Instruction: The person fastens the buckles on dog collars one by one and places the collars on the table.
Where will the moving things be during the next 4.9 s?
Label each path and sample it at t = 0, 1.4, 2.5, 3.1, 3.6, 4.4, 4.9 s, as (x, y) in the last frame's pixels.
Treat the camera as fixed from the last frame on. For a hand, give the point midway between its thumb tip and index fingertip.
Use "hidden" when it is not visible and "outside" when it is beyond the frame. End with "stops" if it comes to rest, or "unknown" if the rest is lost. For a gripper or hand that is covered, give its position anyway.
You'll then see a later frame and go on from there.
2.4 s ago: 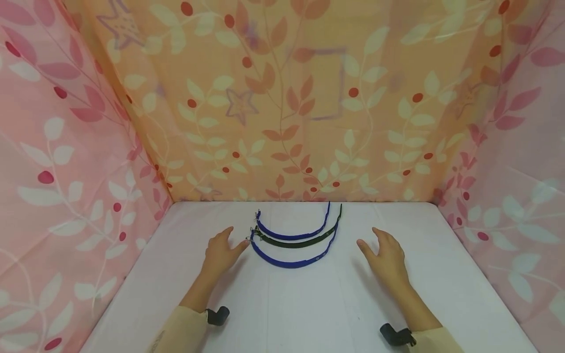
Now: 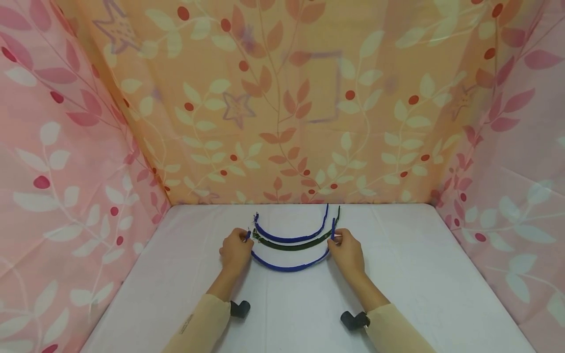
blue dog collar: (290, 269) (313, 282) (311, 299) (312, 298) (315, 300) (312, 286) (312, 297)
left hand: (247, 238) (273, 240) (298, 268) (308, 275) (306, 268) (294, 261) (302, 267)
right hand: (331, 237) (339, 238) (322, 273) (312, 277) (311, 275) (316, 270) (312, 276)

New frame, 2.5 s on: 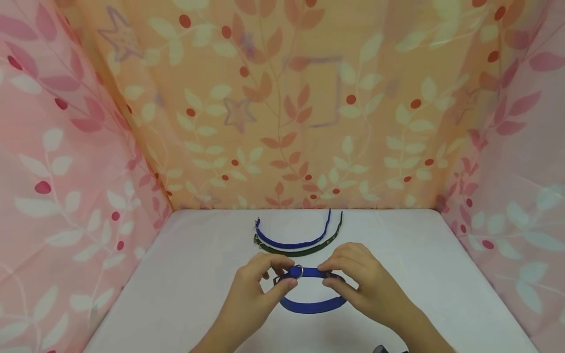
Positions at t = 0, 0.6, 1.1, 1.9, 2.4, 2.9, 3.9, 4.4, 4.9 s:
blue dog collar: (310, 307) (311, 306) (314, 307) (311, 293) (310, 304) (316, 307) (297, 302) (299, 309) (302, 308)
left hand: (296, 275) (307, 282) (305, 275) (293, 267) (301, 274) (317, 284) (302, 271) (308, 282) (310, 286)
right hand: (321, 279) (311, 284) (310, 282) (316, 276) (311, 283) (322, 273) (332, 269) (324, 280) (314, 289)

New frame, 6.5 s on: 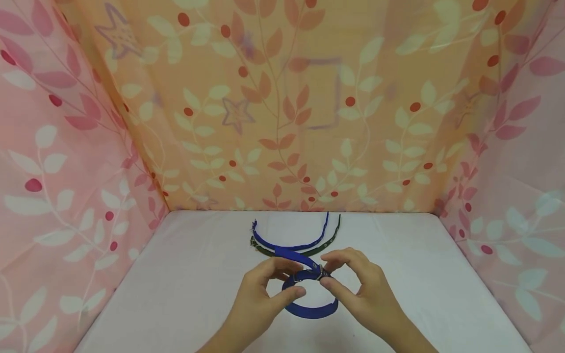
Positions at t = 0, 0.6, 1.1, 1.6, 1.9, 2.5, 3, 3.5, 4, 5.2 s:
blue dog collar: (309, 310) (304, 316) (301, 309) (296, 307) (296, 307) (297, 312) (299, 298) (303, 296) (310, 276) (310, 247)
left hand: (301, 277) (305, 280) (306, 283) (300, 278) (301, 279) (304, 285) (302, 280) (293, 273) (292, 267) (294, 264)
right hand: (321, 273) (315, 280) (314, 279) (317, 274) (316, 278) (315, 287) (312, 279) (318, 272) (327, 266) (326, 272)

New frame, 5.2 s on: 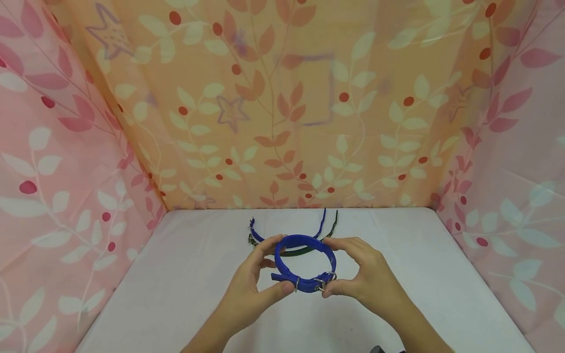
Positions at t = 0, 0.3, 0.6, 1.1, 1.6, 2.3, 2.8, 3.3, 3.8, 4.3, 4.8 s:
blue dog collar: (305, 242) (300, 235) (298, 227) (276, 228) (237, 242) (223, 256) (225, 263) (225, 264) (229, 269) stops
left hand: (288, 260) (283, 255) (280, 252) (260, 251) (224, 263) (209, 276) (209, 283) (210, 285) (208, 283) (222, 255) (242, 242)
right hand: (321, 267) (325, 262) (328, 251) (305, 252) (264, 258) (241, 271) (240, 279) (240, 281) (244, 278) (270, 250) (297, 233)

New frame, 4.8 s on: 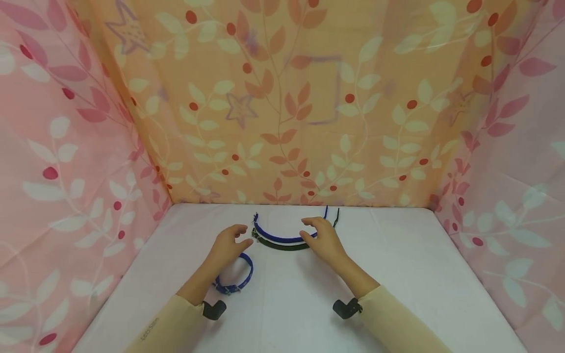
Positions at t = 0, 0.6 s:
right hand: (300, 228) (327, 214)

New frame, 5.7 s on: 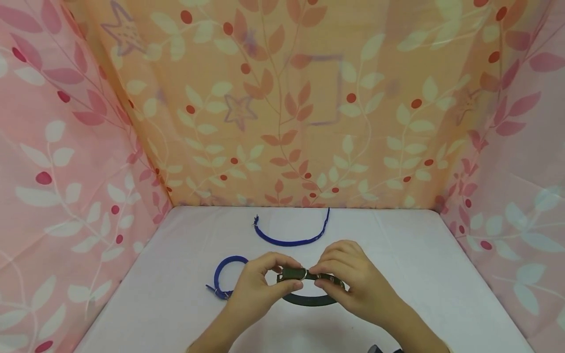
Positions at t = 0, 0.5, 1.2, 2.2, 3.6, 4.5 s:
dark green dog collar: (311, 301) (310, 304) (308, 304) (318, 303) (294, 295) (298, 301)
right hand: (312, 281) (308, 287) (310, 286) (312, 277) (331, 270) (312, 289)

